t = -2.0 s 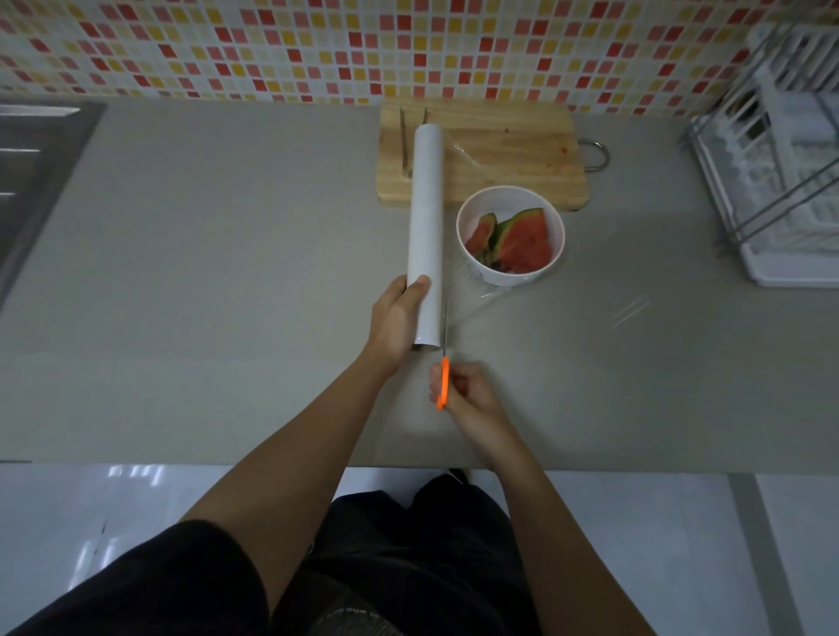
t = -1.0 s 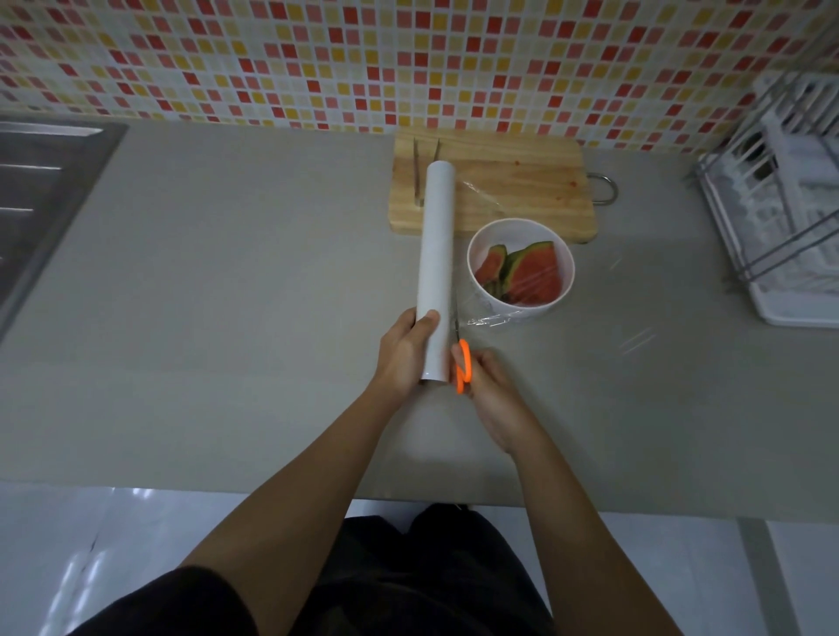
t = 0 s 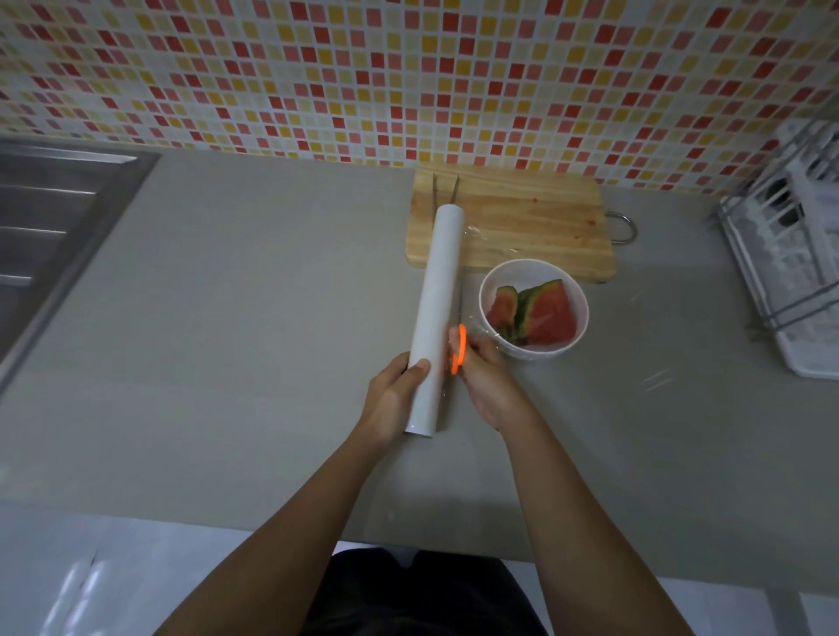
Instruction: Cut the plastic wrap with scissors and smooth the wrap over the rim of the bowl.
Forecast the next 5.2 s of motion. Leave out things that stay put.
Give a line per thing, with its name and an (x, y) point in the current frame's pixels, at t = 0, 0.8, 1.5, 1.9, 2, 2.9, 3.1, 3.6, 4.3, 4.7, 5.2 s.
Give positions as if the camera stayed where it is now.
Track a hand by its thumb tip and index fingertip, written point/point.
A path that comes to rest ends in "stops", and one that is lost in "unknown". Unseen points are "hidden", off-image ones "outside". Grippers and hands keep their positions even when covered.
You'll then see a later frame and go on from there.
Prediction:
white roll of plastic wrap: (435, 319) (424, 311) (403, 322) (373, 337) (347, 351) (341, 330) (335, 330) stops
orange-handled scissors: (461, 329) (451, 341) (451, 282) (446, 263) (438, 262) (384, 345) (392, 335) stops
white bowl of watermelon slices: (534, 308) (534, 308) (534, 308) (534, 308) (534, 308) (534, 308) (534, 308) (527, 311) (505, 338) stops
clear sheet of plastic wrap: (524, 303) (524, 303) (524, 303) (524, 303) (524, 303) (524, 303) (524, 303) (519, 308) (503, 335) stops
left hand: (428, 366)/(437, 368) (404, 353)/(416, 355) (376, 364)/(391, 368) (336, 383)/(356, 386) (320, 391)/(342, 392) (322, 364)/(302, 338) (328, 347)/(306, 320) (452, 319)/(482, 333) (464, 288)/(479, 309) (426, 272)/(471, 295) (445, 253)/(459, 281)
right hand: (448, 329)/(449, 346) (437, 342)/(436, 361) (436, 271)/(434, 292) (430, 254)/(423, 281) (421, 255)/(420, 292) (381, 340)/(394, 339) (494, 318)/(486, 323) (598, 283)/(541, 296) (561, 274)/(527, 310) (566, 286)/(536, 299) (563, 253)/(527, 288)

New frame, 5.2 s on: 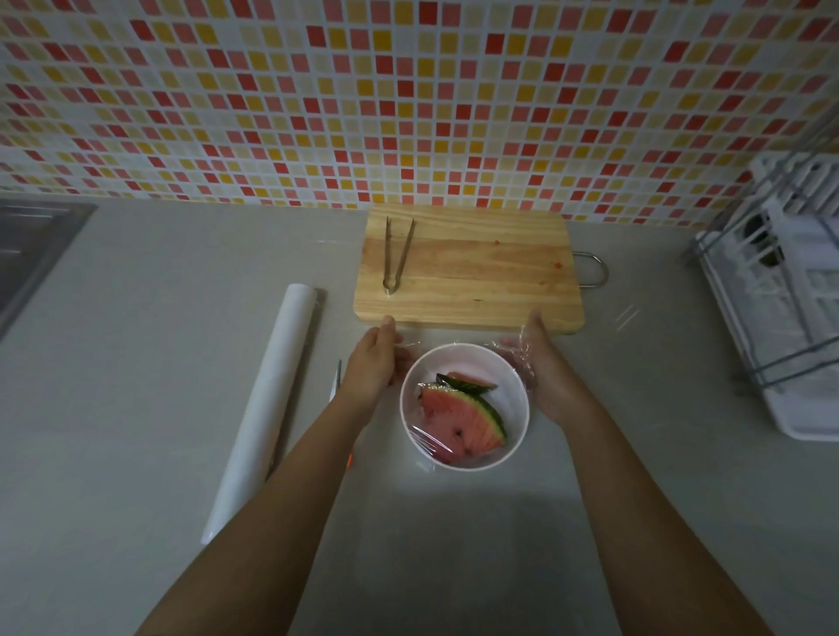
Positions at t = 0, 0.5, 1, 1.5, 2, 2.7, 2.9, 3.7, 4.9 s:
left hand: (390, 316)/(409, 344) (414, 341)/(417, 356) (416, 334)/(419, 353) (407, 337)/(425, 364) (395, 335)/(407, 357) (397, 328)/(402, 354) (402, 341)/(412, 356) (412, 352)/(426, 357) (398, 342)/(428, 372)
right hand: (521, 311)/(485, 349) (495, 340)/(486, 355) (512, 332)/(496, 340) (507, 336)/(493, 346) (507, 335)/(492, 347) (519, 335)/(500, 340) (514, 345)/(497, 350) (516, 363)/(511, 344) (513, 361)/(510, 346)

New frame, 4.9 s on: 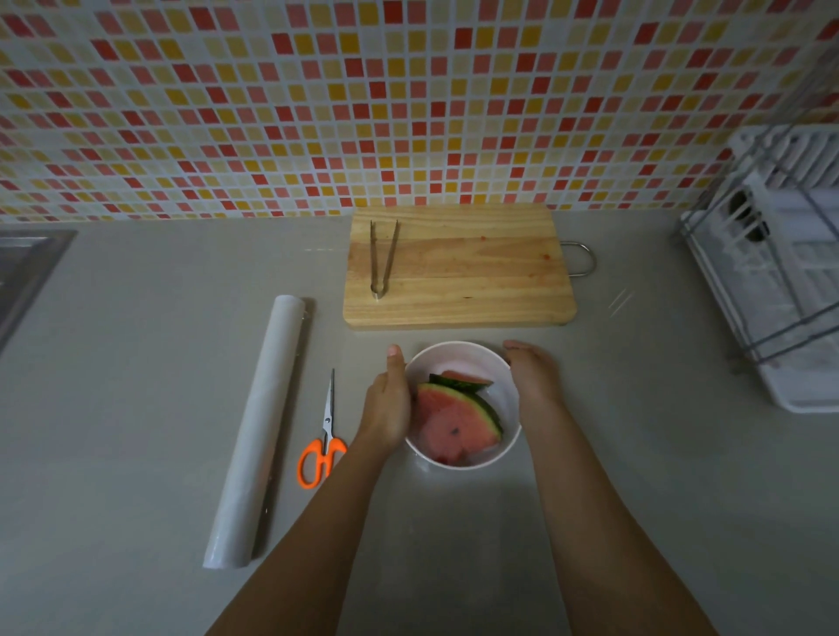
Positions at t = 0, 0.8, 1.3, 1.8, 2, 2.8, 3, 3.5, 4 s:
left hand: (389, 346)/(423, 374) (394, 357)/(424, 345) (395, 354)/(437, 355) (419, 330)/(450, 328) (427, 331)/(465, 344) (387, 363)/(420, 354) (381, 365)/(403, 373) (386, 357)/(406, 383) (385, 354)/(405, 386)
right hand: (507, 356)/(503, 341) (521, 367)/(504, 332) (532, 359)/(483, 374) (509, 356)/(484, 339) (512, 346)/(474, 351) (536, 371)/(488, 362) (544, 368)/(498, 370) (532, 350)/(488, 386) (527, 350)/(489, 391)

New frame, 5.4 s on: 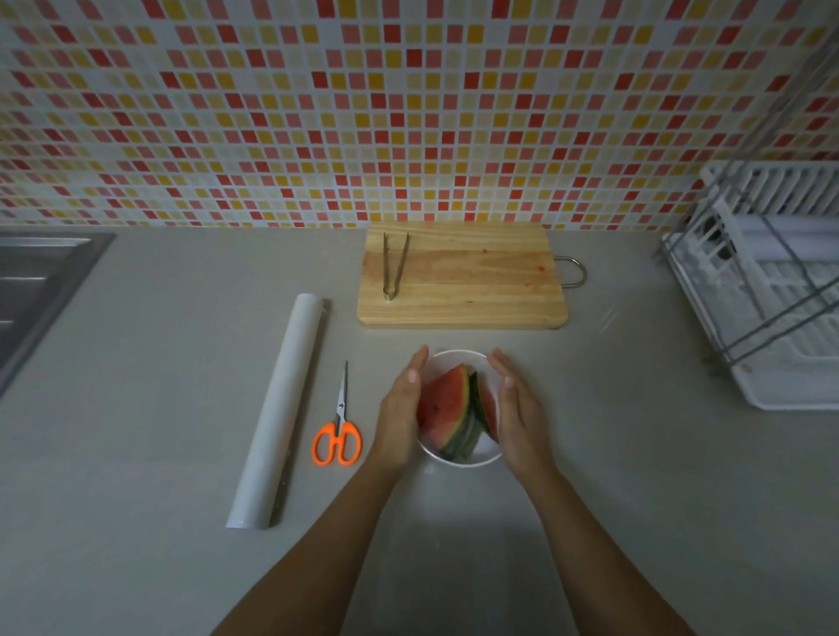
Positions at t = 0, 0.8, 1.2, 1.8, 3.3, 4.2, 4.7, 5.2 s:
white bowl of watermelon slices: (461, 408) (460, 408) (461, 407) (464, 405) (458, 395) (451, 395) (453, 378) (453, 370)
clear sheet of plastic wrap: (461, 405) (460, 405) (461, 405) (464, 403) (458, 392) (450, 393) (453, 376) (453, 367)
left hand: (411, 367)/(420, 345) (395, 352)/(406, 334) (402, 356)/(442, 357) (404, 341)/(422, 371) (368, 356)/(409, 342) (368, 374)/(413, 378) (373, 368)/(426, 366) (376, 397)/(391, 392)
right hand: (505, 375)/(490, 353) (505, 357)/(506, 332) (497, 350)/(470, 355) (522, 345)/(477, 353) (529, 386)/(507, 368) (521, 344)/(482, 353) (539, 357)/(481, 353) (524, 334)/(487, 347)

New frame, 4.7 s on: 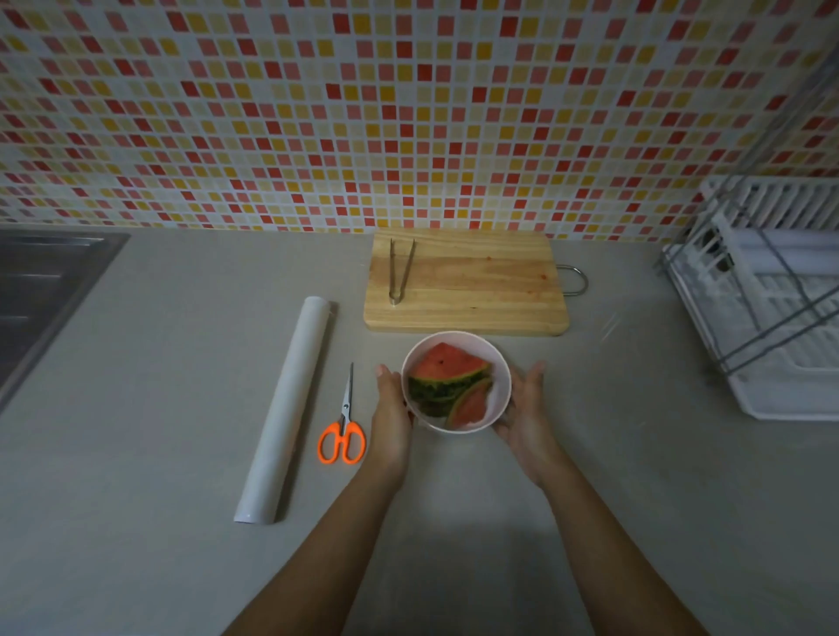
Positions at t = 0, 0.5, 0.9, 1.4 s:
left hand: (379, 370)/(430, 369) (381, 398)/(395, 394) (372, 382)/(407, 370) (379, 373)/(422, 373)
right hand: (540, 363)/(483, 357) (526, 339)/(490, 352) (525, 354)/(493, 359) (548, 358)/(473, 357)

